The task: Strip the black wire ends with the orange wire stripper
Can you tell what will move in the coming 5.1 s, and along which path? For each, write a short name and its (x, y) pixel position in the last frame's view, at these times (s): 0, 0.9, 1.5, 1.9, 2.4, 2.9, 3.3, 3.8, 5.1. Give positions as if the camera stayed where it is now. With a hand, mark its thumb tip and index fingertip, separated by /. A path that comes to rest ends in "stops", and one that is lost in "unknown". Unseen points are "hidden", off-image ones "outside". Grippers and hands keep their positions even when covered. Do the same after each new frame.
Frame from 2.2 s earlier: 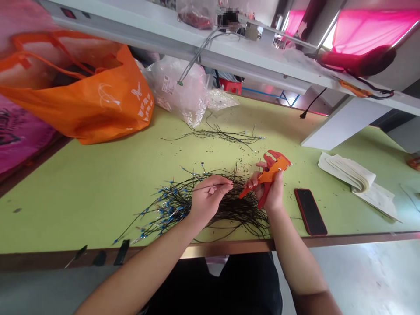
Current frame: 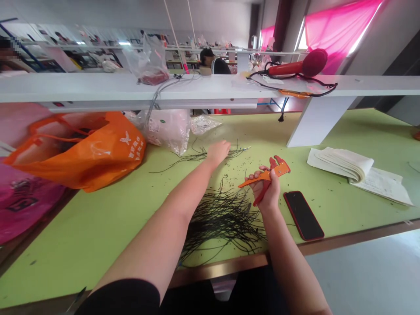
orange wire stripper: (269, 175) (244, 186) (234, 195) (232, 197) (225, 203) (223, 206) (224, 203) (224, 205) (220, 204)
black wire with blue tip: hidden (174, 189) (157, 199) (169, 197) (166, 187) (166, 189) (167, 190) (166, 191) (155, 192)
left hand: (228, 147)/(229, 149) (139, 201)/(136, 202) (112, 217)/(106, 217) (212, 203)/(213, 198) (198, 190)/(201, 190) (200, 192)/(204, 192) (202, 192)/(204, 193) (202, 192)/(206, 193) (198, 191)/(203, 192)
right hand: (272, 169)/(263, 171) (232, 189)/(232, 180) (222, 201)/(223, 197) (219, 203)/(221, 202) (226, 200)/(218, 207) (222, 203)/(216, 210) (224, 200)/(216, 206) (223, 202)/(217, 207) (214, 209)/(215, 209)

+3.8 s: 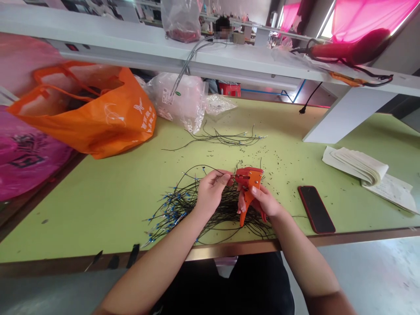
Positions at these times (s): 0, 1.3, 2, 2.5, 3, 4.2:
orange wire stripper: (250, 190) (246, 188) (259, 180) (252, 183) (248, 184) (255, 185)
black wire with blue tip: (192, 167) (182, 167) (181, 182) (199, 203) (197, 206) (200, 227)
left hand: (231, 174)/(229, 175) (228, 172)/(228, 174) (224, 176)/(225, 175) (234, 188)/(241, 183) (232, 183)/(240, 179) (240, 197)/(251, 194)
right hand: (252, 187)/(240, 191) (243, 192)/(237, 192) (268, 181)/(249, 176) (260, 181)/(240, 183) (257, 183)/(235, 180) (255, 185)/(245, 186)

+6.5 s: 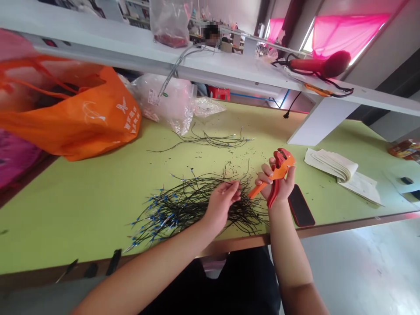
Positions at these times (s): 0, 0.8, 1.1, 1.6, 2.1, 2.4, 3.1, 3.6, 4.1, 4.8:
orange wire stripper: (277, 174) (256, 183) (257, 176) (268, 155) (270, 157) (272, 157) (265, 159) (262, 166) (266, 169) (250, 171)
black wire with blue tip: hidden hidden hidden hidden hidden hidden (230, 110) (185, 154) (191, 178) (174, 167)
left hand: (241, 182)/(239, 184) (250, 200)/(242, 212) (245, 191)/(247, 197) (212, 148)/(213, 149) (223, 147)/(221, 148) (233, 152)/(232, 151) (229, 119)/(230, 121) (195, 158)/(187, 162) (221, 177)/(221, 173) (207, 161)/(206, 163)
right hand: (295, 163)/(270, 162) (259, 177)/(243, 181) (251, 192)/(235, 184) (257, 157)/(257, 154) (260, 156)/(258, 156) (262, 156)/(259, 155) (255, 159)/(255, 159) (251, 170)/(249, 165) (252, 171)/(253, 169) (248, 175)/(239, 179)

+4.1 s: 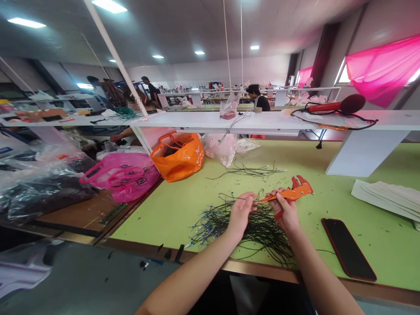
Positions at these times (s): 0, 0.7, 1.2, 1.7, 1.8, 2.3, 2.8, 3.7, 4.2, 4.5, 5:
orange wire stripper: (291, 193) (275, 194) (265, 204) (264, 204) (264, 204) (298, 192) (298, 194) (297, 193) (297, 191) (298, 189) (292, 189)
black wire with blue tip: (231, 196) (221, 187) (219, 192) (220, 193) (219, 189) (233, 203) hidden hidden hidden hidden hidden
left hand: (251, 196)/(252, 194) (242, 184)/(241, 186) (244, 187)/(239, 188) (242, 188)/(238, 189) (240, 186)/(236, 188) (268, 205)/(266, 207) (279, 236)/(280, 227) (238, 200)/(238, 204) (234, 198)/(235, 195) (248, 176)/(248, 177) (247, 145)/(248, 146)
right hand: (277, 194)/(279, 193) (273, 197)/(267, 202) (265, 209)/(258, 216) (263, 210)/(257, 217) (264, 209)/(258, 217) (303, 195)/(290, 198) (303, 198)/(289, 199) (300, 195)/(287, 197) (300, 194)/(287, 195) (300, 192)/(288, 193) (292, 192)/(281, 194)

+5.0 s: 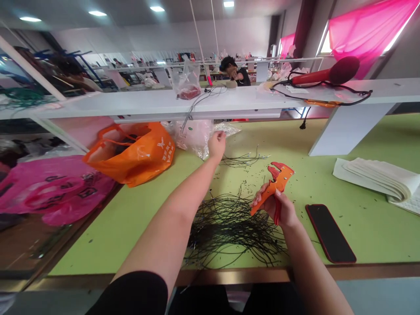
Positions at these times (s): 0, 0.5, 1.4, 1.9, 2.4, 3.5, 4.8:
orange wire stripper: (275, 186) (266, 189) (262, 193) (260, 195) (253, 197) (261, 198) (322, 188)
black wire with blue tip: (223, 136) (213, 169) (222, 193) (212, 206) (193, 191) (212, 196) (230, 207)
left hand: (223, 132)/(224, 133) (189, 153)/(189, 151) (207, 207)/(218, 191) (242, 201)/(243, 198) (208, 187)/(211, 187) (225, 195)/(224, 199) (195, 213)/(201, 213)
right hand: (276, 190)/(263, 192) (262, 192)/(256, 190) (252, 198)/(251, 192) (246, 202)/(244, 195) (252, 201)/(244, 205) (245, 205)/(246, 202) (308, 187)/(310, 185)

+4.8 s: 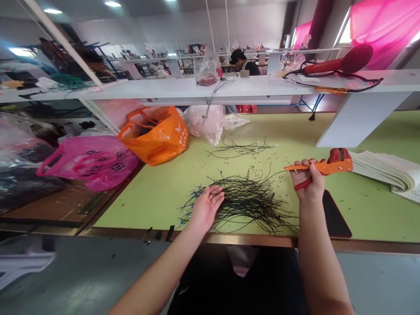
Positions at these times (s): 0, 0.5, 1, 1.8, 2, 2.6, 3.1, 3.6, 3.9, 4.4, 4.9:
orange wire stripper: (324, 167) (324, 167) (306, 167) (302, 166) (301, 166) (272, 172) (274, 174) (272, 179) (261, 192) (260, 195) (260, 190)
black wire with blue tip: hidden hidden hidden hidden (245, 143) (217, 165) (213, 166) (209, 184) (212, 185) (209, 183) (214, 189)
left hand: (209, 186)/(215, 187) (185, 179)/(181, 186) unknown
right hand: (311, 166)/(313, 165) (311, 165)/(314, 165) (295, 164)/(296, 164) (291, 163)/(292, 164) (291, 163)/(291, 164) (261, 174)/(262, 174) (266, 178)/(265, 176) (261, 188)/(261, 186) (256, 204)/(248, 195) (259, 206)/(244, 202) (259, 197)/(253, 199)

